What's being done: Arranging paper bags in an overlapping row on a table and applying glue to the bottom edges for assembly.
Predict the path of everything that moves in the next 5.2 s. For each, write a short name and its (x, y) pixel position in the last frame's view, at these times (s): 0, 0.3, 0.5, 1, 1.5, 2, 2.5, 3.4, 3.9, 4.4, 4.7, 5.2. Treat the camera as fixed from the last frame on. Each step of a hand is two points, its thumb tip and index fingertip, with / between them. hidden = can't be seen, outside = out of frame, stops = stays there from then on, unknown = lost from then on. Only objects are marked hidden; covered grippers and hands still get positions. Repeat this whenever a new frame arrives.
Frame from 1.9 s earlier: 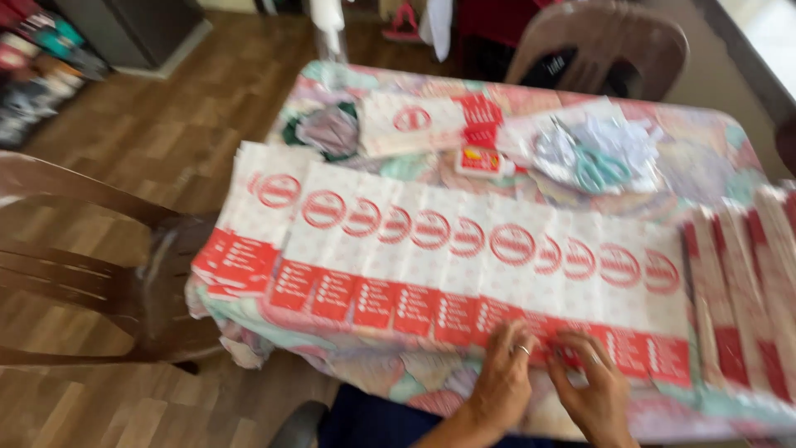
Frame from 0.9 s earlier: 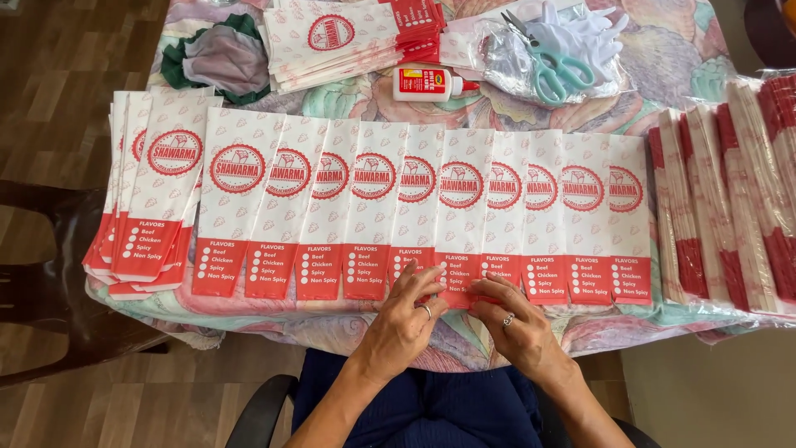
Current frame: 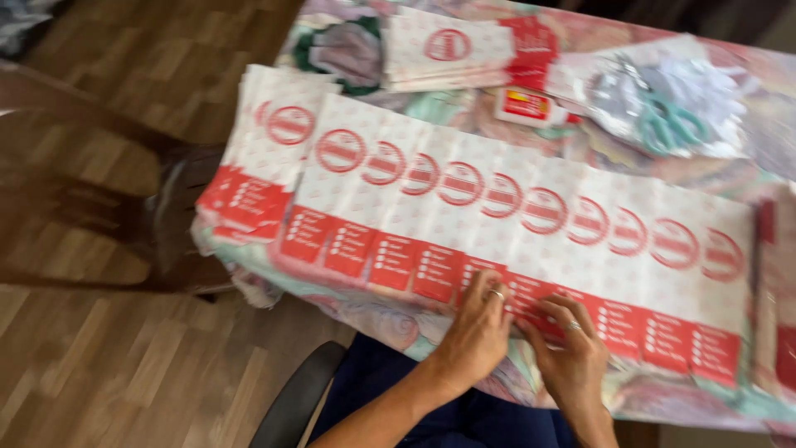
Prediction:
left hand: (505, 312)/(511, 300) (502, 317)/(510, 295) (501, 313)/(510, 290) (462, 309)/(469, 295) (458, 310)/(463, 305) (466, 301)/(460, 296) (467, 294)/(460, 283) (416, 300)/(419, 289) (417, 293)/(417, 291) (418, 281)/(412, 282) (424, 281)/(412, 276) (411, 279)/(413, 276)
right hand: (523, 319)/(535, 306) (531, 322)/(534, 305) (536, 322)/(537, 305) (489, 323)/(489, 307) (491, 320)/(488, 313) (484, 305)/(496, 311) (477, 303)/(493, 302) (439, 305)/(438, 297) (439, 294)/(442, 296) (440, 290)/(447, 296) (442, 292)/(444, 290) (445, 293)/(442, 283)

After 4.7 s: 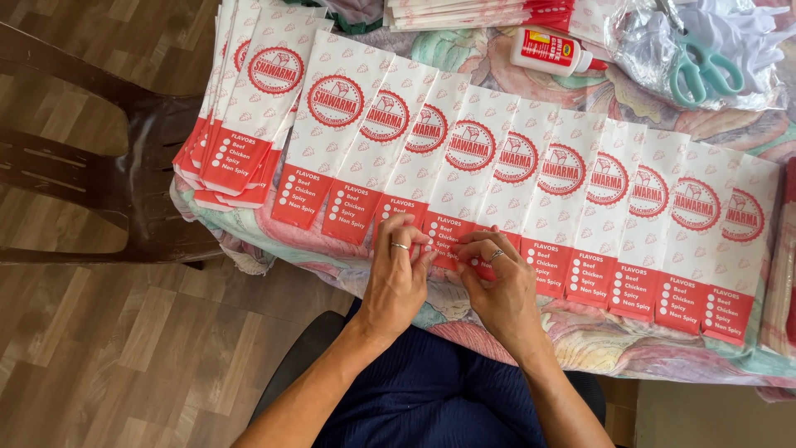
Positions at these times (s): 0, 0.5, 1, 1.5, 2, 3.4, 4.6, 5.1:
left hand: (436, 250)/(423, 244) (423, 248)/(426, 245) (377, 258)/(379, 241) (377, 247)/(373, 248) (391, 240)/(375, 228) (322, 243)/(328, 225) (341, 228)/(323, 213) (305, 225)/(317, 217)
right hand: (456, 261)/(459, 259) (459, 262)/(457, 252) (403, 260)/(398, 250) (404, 252)/(405, 256) (400, 250)/(401, 239) (349, 247)/(347, 236) (351, 237)/(356, 232) (360, 241)/(351, 226)

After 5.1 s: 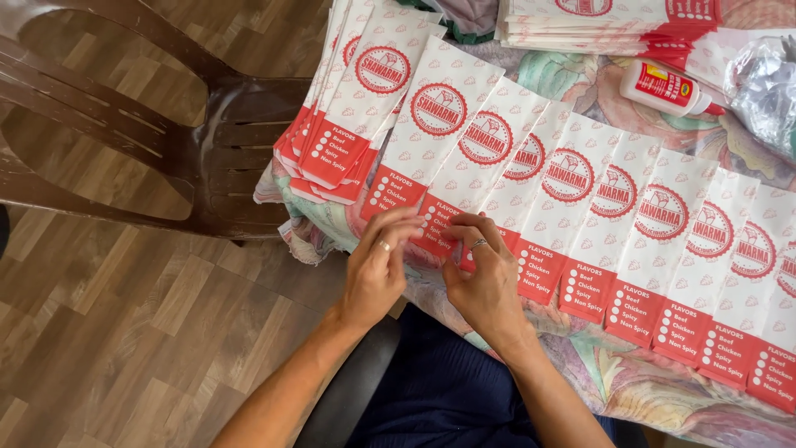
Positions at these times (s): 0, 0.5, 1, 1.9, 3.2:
left hand: (401, 232)/(420, 227) (364, 230)/(373, 208) (364, 219)/(365, 218) (373, 205)/(363, 193) (368, 226)/(388, 208)
right hand: (448, 255)/(445, 239) (391, 239)/(388, 227) (391, 235)/(394, 238) (394, 228)/(392, 218) (439, 255)/(451, 272)

